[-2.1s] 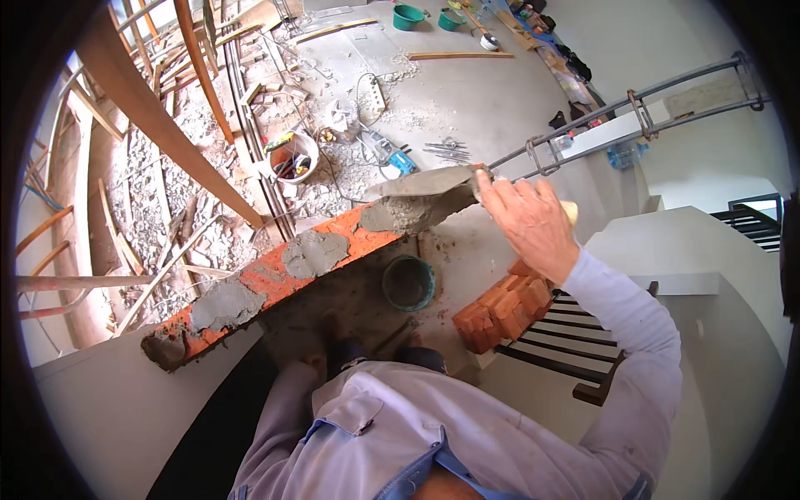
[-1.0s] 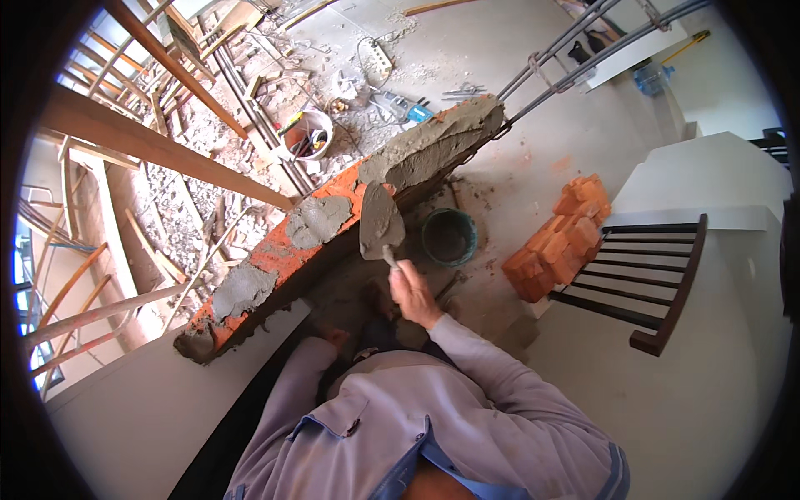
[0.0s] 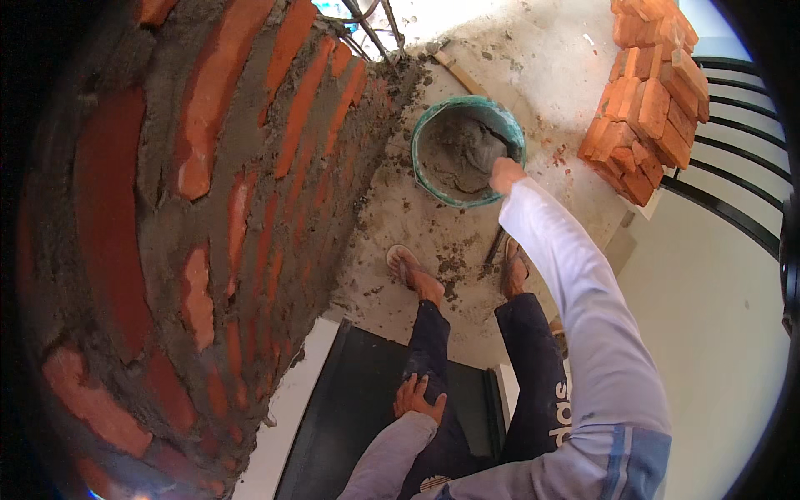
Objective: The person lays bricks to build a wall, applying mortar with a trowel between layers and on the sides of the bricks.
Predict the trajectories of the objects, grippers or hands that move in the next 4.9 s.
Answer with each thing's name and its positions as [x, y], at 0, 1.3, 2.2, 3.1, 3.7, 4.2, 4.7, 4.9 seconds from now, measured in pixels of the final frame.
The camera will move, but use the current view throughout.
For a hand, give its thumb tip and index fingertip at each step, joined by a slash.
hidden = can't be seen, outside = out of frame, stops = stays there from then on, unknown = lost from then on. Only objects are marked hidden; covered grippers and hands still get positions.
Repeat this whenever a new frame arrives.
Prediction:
steel trowel with wooden handle: [488, 152] hidden [521, 231] [492, 369] outside outside hidden hidden
green mortar bucket: [468, 151] [468, 151] [468, 151] [475, 463] outside outside outside [342, 499]
left hand: [443, 398]/[423, 377] [496, 382]/[476, 362] [456, 246]/[450, 246] [401, 449]/[408, 461] outside outside outside [336, 499]/[360, 498]

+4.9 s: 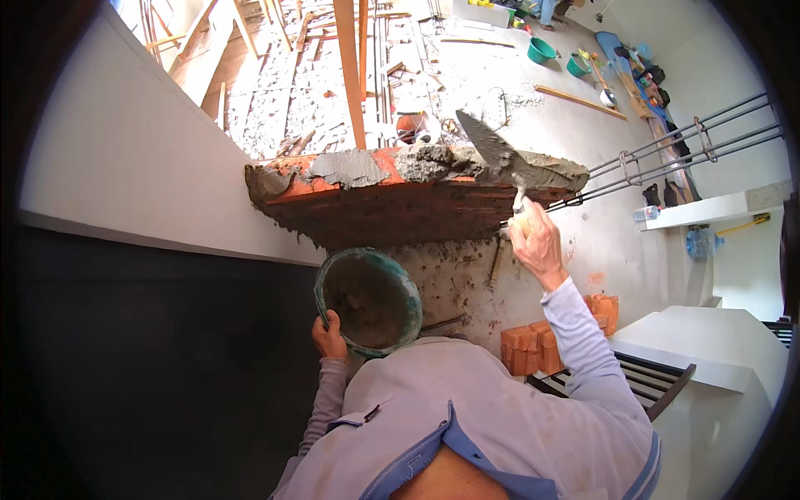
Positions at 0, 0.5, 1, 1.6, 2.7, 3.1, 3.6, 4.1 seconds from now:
steel trowel with wooden handle: [500, 157] [498, 207] [408, 269] [405, 338] [418, 166] [398, 203] [454, 223] [419, 293]
green mortar bucket: [368, 302] [368, 293] [388, 310] [399, 315] [355, 305] [367, 310] [370, 308] [411, 314]
left hand: [331, 308]/[333, 327] [323, 302]/[329, 314] [328, 301]/[326, 326] [345, 311]/[342, 342] [318, 313]/[324, 333] [328, 319]/[332, 339] [324, 317]/[330, 329] [339, 310]/[341, 336]
right hand: [516, 218]/[522, 200] [510, 240]/[514, 242] [446, 292]/[453, 284] [436, 361]/[445, 356] [449, 206]/[450, 193] [426, 243]/[432, 235] [483, 266]/[485, 256] [457, 310]/[453, 298]

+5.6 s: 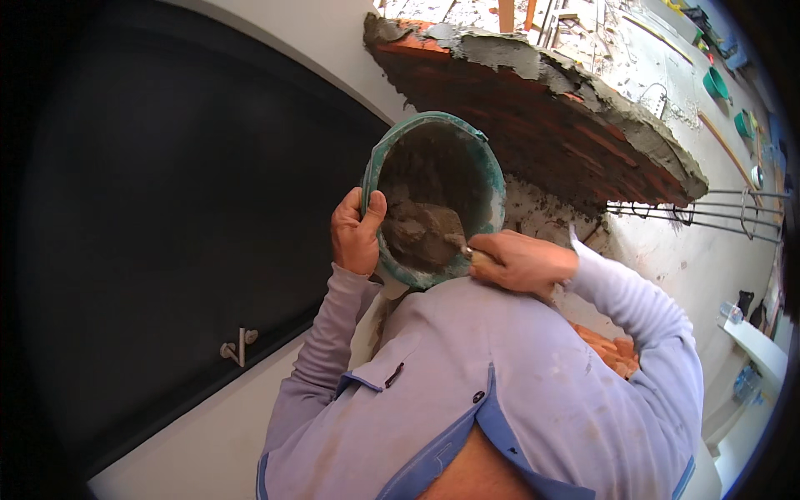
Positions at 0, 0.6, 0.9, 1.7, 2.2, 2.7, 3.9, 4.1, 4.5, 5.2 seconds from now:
steel trowel with wooden handle: [441, 235] [443, 92] [478, 32] [473, 142] [459, 177] [429, 203] [418, 58] [455, 73] [396, 67] [462, 170]
green mortar bucket: [432, 200] [405, 173] [404, 176] [396, 154] [411, 165] [417, 167] [393, 160] [392, 157] [390, 159] [418, 164]
left hand: [383, 192]/[370, 221] [369, 174]/[367, 195] [376, 169]/[368, 189] [362, 143]/[352, 164] [368, 158]/[352, 183] [377, 160]/[359, 188] [365, 155]/[359, 174] [362, 155]/[356, 173] [364, 156]/[354, 174] [379, 146]/[370, 161]
right hand: [472, 267]/[480, 264] [478, 138]/[491, 143] [495, 85]/[502, 65] [493, 190]/[502, 176] [489, 212]/[496, 201] [456, 236]/[469, 237] [429, 99]/[438, 93] [464, 116]/[471, 112] [401, 106]/[406, 109] [480, 213]/[491, 206]

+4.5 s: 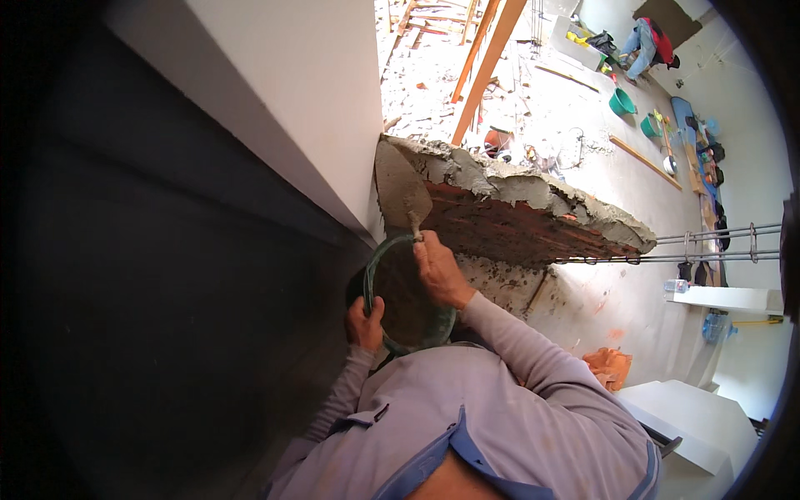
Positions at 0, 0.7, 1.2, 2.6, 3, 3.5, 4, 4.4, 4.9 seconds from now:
steel trowel with wooden handle: [406, 200] [477, 292] [519, 308] [627, 223] [598, 259] [526, 238] [605, 263] [539, 285] [538, 356]
green mortar bucket: [408, 295] [446, 300] [515, 319] [479, 306] [471, 292] [450, 296] [470, 287] [524, 309] [539, 332]
left hand: [381, 297]/[371, 316] [409, 291]/[398, 306] [496, 318]/[479, 334] [443, 308]/[443, 322] [437, 291]/[433, 307] [420, 297]/[413, 313] [436, 289]/[434, 293] [502, 313]/[488, 331] [524, 340]/[511, 357]
right hand: [421, 246]/[422, 246] [499, 324]/[507, 317] [535, 342]/[539, 335] [630, 265]/[635, 249] [603, 297]/[594, 299] [529, 272]/[526, 272] [606, 298]/[607, 295] [559, 310]/[561, 305] [561, 362]/[564, 359]

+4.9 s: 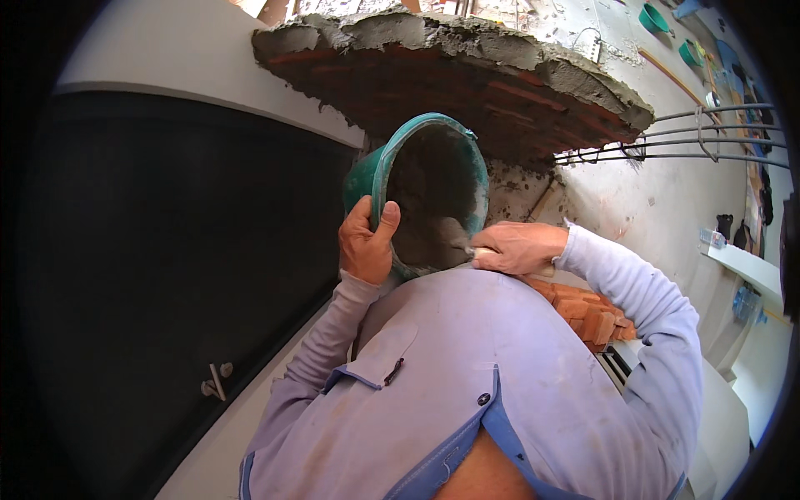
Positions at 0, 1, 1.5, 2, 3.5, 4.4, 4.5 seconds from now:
steel trowel with wooden handle: [450, 241] [577, 68] [524, 31] [535, 87] [635, 135] [473, 160] [472, 140]
green mortar bucket: [425, 196] [359, 180] [362, 176] [350, 171] [351, 171] [426, 183] [427, 182]
left hand: [392, 202]/[383, 226] [314, 187]/[320, 190] [318, 185]/[322, 188] [311, 182]/[308, 194] [304, 176]/[309, 178] [363, 173]/[363, 194] [363, 171]/[362, 193]
right hand: [482, 256]/[495, 255] [605, 125]/[603, 97] [549, 80]/[555, 51] [552, 130]/[528, 138] [648, 184]/[652, 193] [514, 194]/[515, 188] [514, 182]/[517, 177]

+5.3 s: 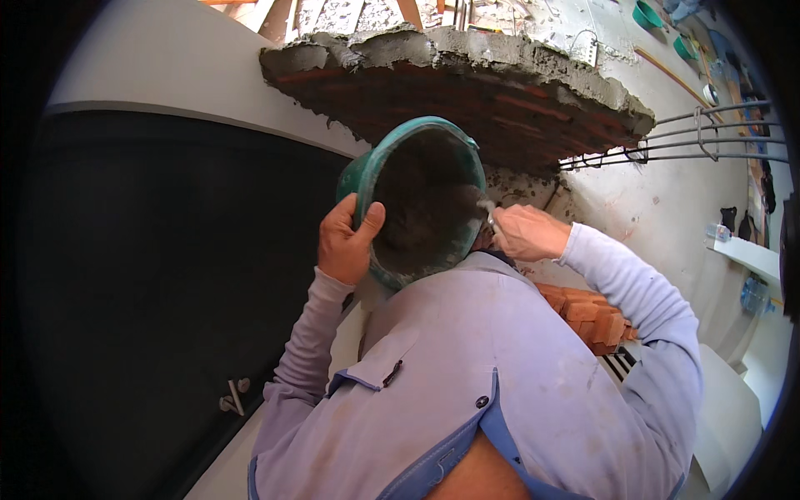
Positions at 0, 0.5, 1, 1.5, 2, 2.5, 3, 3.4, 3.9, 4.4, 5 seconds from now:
steel trowel with wooden handle: [462, 204] [440, 251] [611, 167] [671, 140] [644, 155] [660, 166] [574, 135] [616, 163] [674, 101] [514, 22] [472, 119]
green mortar bucket: [418, 203] [422, 207] [423, 200] [422, 199] [405, 194] [405, 193] [371, 203] [348, 228] [370, 203] [356, 204] [350, 211]
left hand: [379, 203]/[361, 229] [390, 204]/[375, 231] [361, 202]/[369, 200] [361, 200]/[370, 202] [349, 192]/[357, 193] [348, 190]/[356, 192] [317, 206]/[322, 206] [296, 239]/[304, 240] [328, 215]/[331, 213] [326, 220]/[323, 216] [313, 227]/[313, 221]
right hand: [500, 239]/[506, 234] [473, 268]/[482, 266] [644, 231]/[632, 218] [667, 198]/[673, 186] [652, 198]/[654, 204] [669, 203]/[661, 218] [579, 177]/[588, 171] [609, 202]/[610, 200] [682, 140]/[686, 135] [565, 66]/[572, 63] [459, 145]/[453, 152]

